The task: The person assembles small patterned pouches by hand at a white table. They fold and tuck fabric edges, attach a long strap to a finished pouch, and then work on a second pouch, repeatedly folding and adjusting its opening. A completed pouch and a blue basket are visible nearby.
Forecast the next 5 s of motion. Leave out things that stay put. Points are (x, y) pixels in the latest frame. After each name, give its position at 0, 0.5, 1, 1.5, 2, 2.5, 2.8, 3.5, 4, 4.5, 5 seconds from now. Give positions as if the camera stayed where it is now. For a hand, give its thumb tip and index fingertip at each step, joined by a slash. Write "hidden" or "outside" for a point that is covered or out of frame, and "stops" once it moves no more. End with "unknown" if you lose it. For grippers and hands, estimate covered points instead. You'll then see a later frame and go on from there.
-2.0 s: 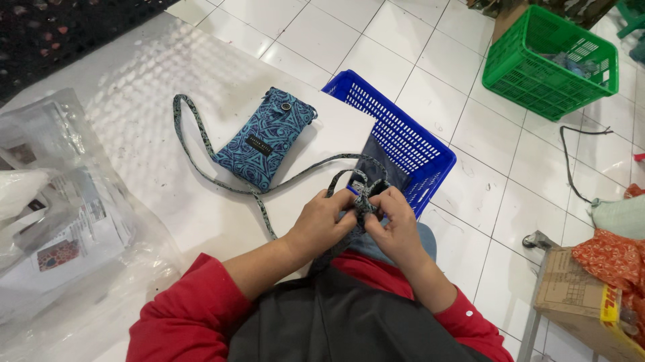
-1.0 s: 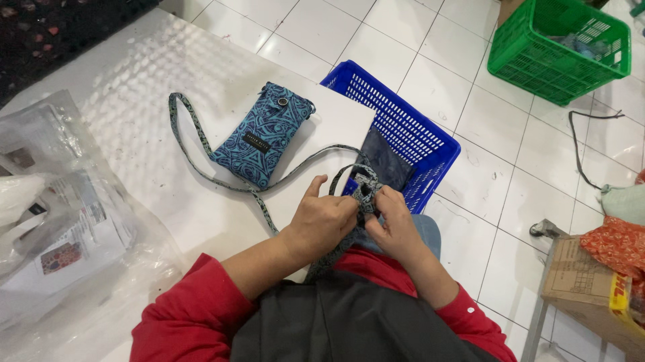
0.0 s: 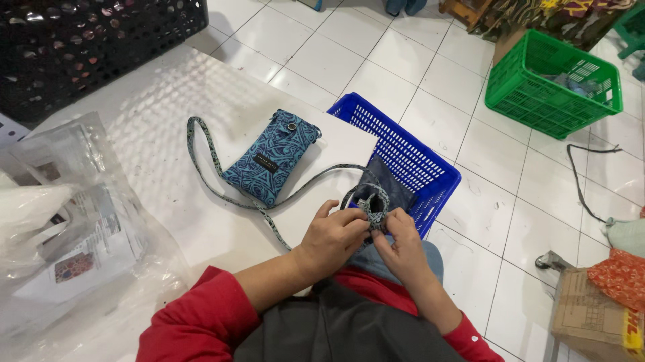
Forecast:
grey-green patterned pouch with long strap: (372, 213) (371, 216) (374, 213) (378, 221) (377, 233) (397, 233) (403, 241) (408, 241) (409, 236) (407, 238) (412, 230)
left hand: (365, 234)/(365, 227) (367, 237)/(365, 227) (364, 241)/(370, 228) (357, 245)/(371, 225) (360, 254)/(375, 232) (381, 251)/(394, 232) (391, 252)/(393, 233) (394, 251)/(399, 237) (391, 254)/(395, 243) (394, 250)/(395, 236) (394, 249)/(400, 235)
right hand: (374, 232)/(381, 229) (375, 232)/(380, 231) (373, 233)/(376, 227) (378, 232)/(383, 230) (377, 239)/(385, 236) (399, 243)/(396, 231) (404, 249)/(402, 238) (403, 255)/(406, 244) (403, 252)/(406, 244) (407, 247)/(402, 241) (407, 247)/(409, 235)

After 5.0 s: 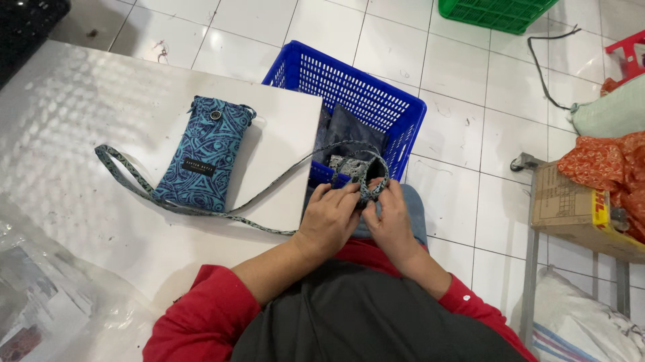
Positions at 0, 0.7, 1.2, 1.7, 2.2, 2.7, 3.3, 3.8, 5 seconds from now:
grey-green patterned pouch with long strap: (371, 184) (369, 181) (367, 183) (368, 181) (369, 178) (367, 177) (368, 183) (370, 180) (367, 216)
right hand: (371, 202)/(371, 189) (365, 201)/(365, 186) (366, 197)/(366, 184) (368, 196)/(364, 186) (367, 197)/(368, 182) (367, 193)/(366, 181) (370, 196)/(366, 185) (366, 197)/(365, 187) (378, 225)/(375, 214)

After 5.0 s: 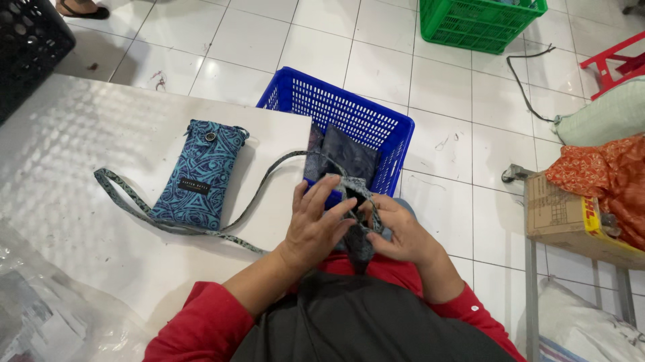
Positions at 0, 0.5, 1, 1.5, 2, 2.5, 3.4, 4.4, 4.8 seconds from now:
grey-green patterned pouch with long strap: (359, 227) (358, 235) (343, 228) (401, 149) (370, 141) (510, 93) (318, 176) (333, 227) (346, 235)
left hand: (350, 223)/(350, 200) (339, 212)/(336, 171) (332, 208)/(338, 194) (314, 210)/(292, 163) (337, 200)/(324, 155) (364, 249)/(377, 234) (153, 348)/(187, 304) (332, 226)/(338, 224) (333, 206)/(339, 210)
right hand: (371, 236)/(367, 225) (384, 250)/(385, 246) (341, 243)/(334, 217) (393, 186)/(376, 171) (395, 184)/(387, 141) (475, 144)/(461, 105) (344, 148)/(342, 145) (314, 247)/(305, 221) (428, 160)/(420, 167)

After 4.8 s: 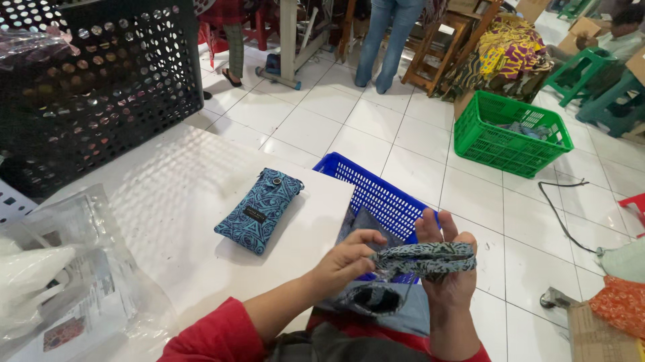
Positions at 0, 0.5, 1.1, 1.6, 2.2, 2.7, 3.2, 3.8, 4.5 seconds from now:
grey-green patterned pouch with long strap: (377, 297) (379, 318) (394, 291) (373, 262) (356, 256) (336, 232) (341, 210) (346, 199) (350, 198)
left hand: (372, 265)/(375, 271) (395, 298)/(388, 244) (392, 302)/(387, 311) (367, 277)/(365, 282) (335, 244)/(335, 240) (322, 225)/(322, 225) (322, 223)/(319, 221) (295, 211)/(302, 213) (317, 217)/(315, 214)
right hand: (460, 249)/(452, 254) (400, 280)/(404, 262) (373, 271)/(371, 262) (335, 270)/(330, 265) (379, 229)/(373, 222) (337, 252)/(332, 238) (315, 250)/(310, 237) (346, 210)/(343, 196) (343, 226)/(336, 206)

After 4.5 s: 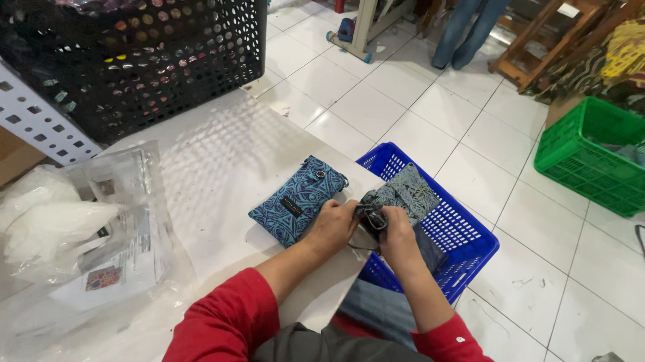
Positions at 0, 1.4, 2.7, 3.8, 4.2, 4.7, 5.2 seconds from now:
grey-green patterned pouch with long strap: (401, 201) (389, 225) (410, 248) (390, 233) (384, 228) (385, 223) (384, 232)
left hand: (360, 214)/(358, 210) (382, 231)/(393, 217) (405, 297)/(415, 242) (392, 254)/(368, 255) (394, 245)/(379, 233) (392, 245)/(372, 247) (395, 247)/(399, 226)
right hand: (386, 229)/(383, 207) (398, 223)/(389, 205) (432, 205)/(406, 203) (441, 256)/(444, 214) (393, 250)/(399, 235) (400, 250)/(404, 226) (402, 245)/(410, 221)

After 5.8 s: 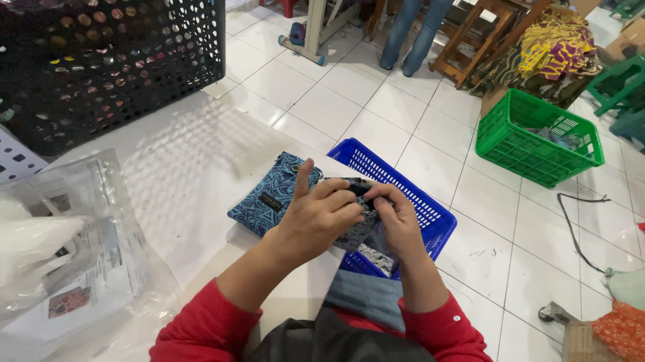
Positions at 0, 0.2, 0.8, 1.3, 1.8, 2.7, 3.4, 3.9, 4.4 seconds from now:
grey-green patterned pouch with long strap: (356, 213) (355, 215) (351, 231) (344, 228) (358, 215) (345, 242) (378, 224) stops
left hand: (362, 214)/(352, 212) (356, 219)/(342, 221) (348, 223)/(351, 210) (321, 213)/(323, 212) (360, 241)/(352, 224) (345, 200)/(345, 189) (370, 233)/(373, 226) (372, 227)/(370, 221) (381, 242)/(377, 237)
right hand: (377, 198)/(367, 195) (364, 217)/(362, 206) (349, 258)/(350, 236) (343, 250)/(345, 234) (359, 233)/(363, 219) (368, 236)/(377, 225) (389, 227)/(400, 229) (389, 238)/(398, 227) (399, 232)/(401, 220)

